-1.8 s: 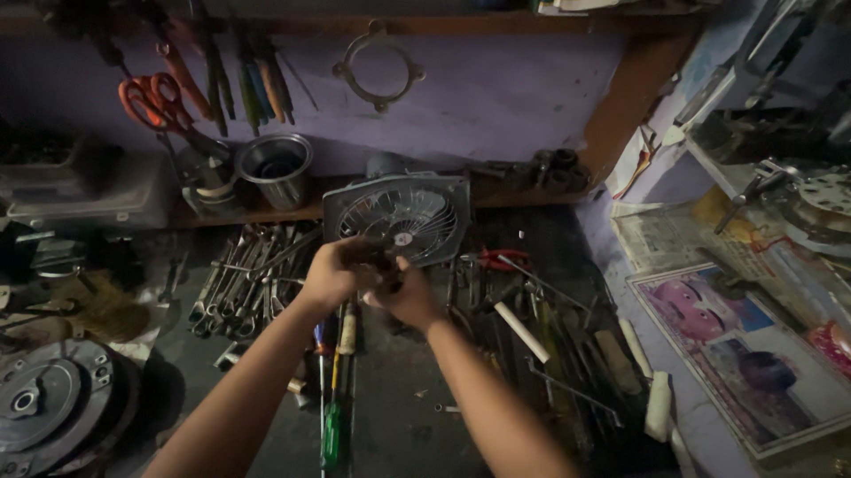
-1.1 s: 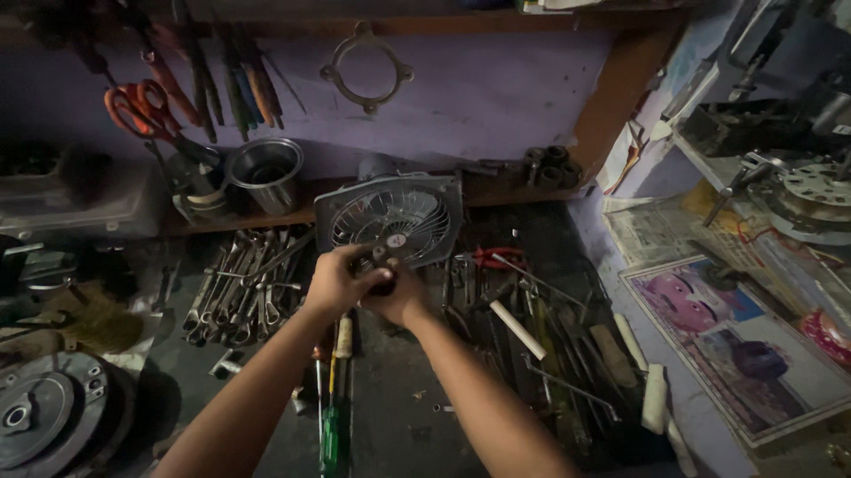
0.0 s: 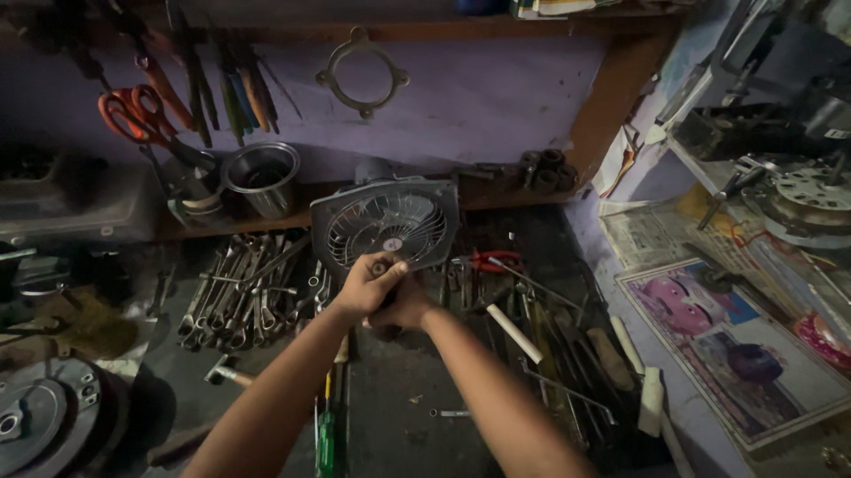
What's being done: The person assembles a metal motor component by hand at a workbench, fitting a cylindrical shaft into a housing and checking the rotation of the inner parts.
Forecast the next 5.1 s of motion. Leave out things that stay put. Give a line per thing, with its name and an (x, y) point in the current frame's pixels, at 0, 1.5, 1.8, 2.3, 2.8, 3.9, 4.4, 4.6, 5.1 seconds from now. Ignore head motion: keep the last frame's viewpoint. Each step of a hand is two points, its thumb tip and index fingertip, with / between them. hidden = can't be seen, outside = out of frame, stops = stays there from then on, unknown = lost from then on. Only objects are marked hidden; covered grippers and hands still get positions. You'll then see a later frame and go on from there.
dark cylindrical motor housing: (386, 316) (386, 320) (387, 328) (376, 320) (374, 327) (396, 313) (387, 327) (381, 329) (387, 334)
metal rotor piece with shaft: (380, 271) (376, 284) (382, 288) (359, 267) (374, 274) (420, 276) (381, 282) (380, 279) (387, 277)
left hand: (404, 267)/(407, 272) (407, 284)/(389, 293) (411, 298)/(393, 303) (384, 258)/(379, 272) (398, 268)/(388, 278) (413, 326)/(398, 270) (401, 323)/(375, 272) (399, 322)/(377, 273) (390, 293)/(382, 284)
right hand: (369, 327)/(375, 271) (391, 313)/(385, 294) (395, 281)/(382, 282) (406, 303)/(404, 292) (399, 280)/(389, 276) (401, 284)/(412, 261) (363, 306)/(369, 277) (365, 298)/(373, 272) (372, 295)/(377, 269)

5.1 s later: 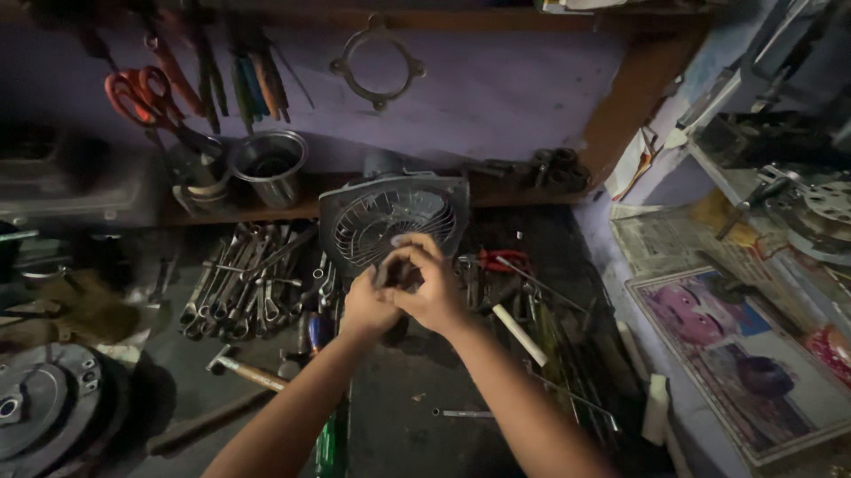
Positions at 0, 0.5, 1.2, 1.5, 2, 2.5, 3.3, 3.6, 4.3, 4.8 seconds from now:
metal rotor piece with shaft: (398, 271) (383, 272) (380, 256) (379, 250) hidden hidden (383, 268) (383, 257) (393, 272) (387, 257)
left hand: (398, 286)/(389, 277) (397, 279)/(392, 278) (390, 268)/(388, 265) (390, 270)/(389, 266) (392, 268)/(386, 262) (390, 273)/(390, 266) (399, 267)/(397, 272) (404, 283)/(406, 271) (409, 285)/(413, 280) (401, 282)/(406, 276)
right hand: (381, 289)/(387, 262) (395, 279)/(367, 247) (394, 290)/(361, 243) (391, 278)/(360, 244) (392, 280)/(358, 243) (380, 277)/(345, 244) (428, 260)/(411, 241) (389, 289)/(371, 250) (410, 278)/(392, 243) (405, 265)/(384, 242)

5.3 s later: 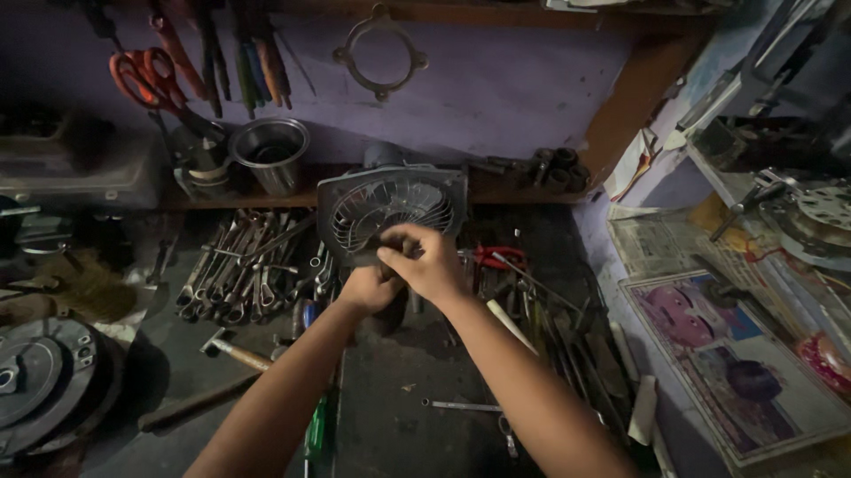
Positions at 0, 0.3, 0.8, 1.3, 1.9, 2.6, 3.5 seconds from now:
metal rotor piece with shaft: (394, 252) (381, 262) (373, 261) (384, 254) (387, 240) (393, 245) (383, 246)
left hand: (404, 280)/(403, 267) (399, 275)/(401, 260) (400, 276)/(406, 266) (398, 280)/(404, 273) (395, 282)/(400, 281) (396, 273)/(401, 262) (385, 264)/(388, 262)
right hand: (382, 252)/(384, 237) (384, 266)/(383, 247) (396, 268)/(383, 262) (385, 283)/(369, 259) (393, 262)/(367, 240) (405, 271)/(373, 239) (402, 273)/(369, 247)

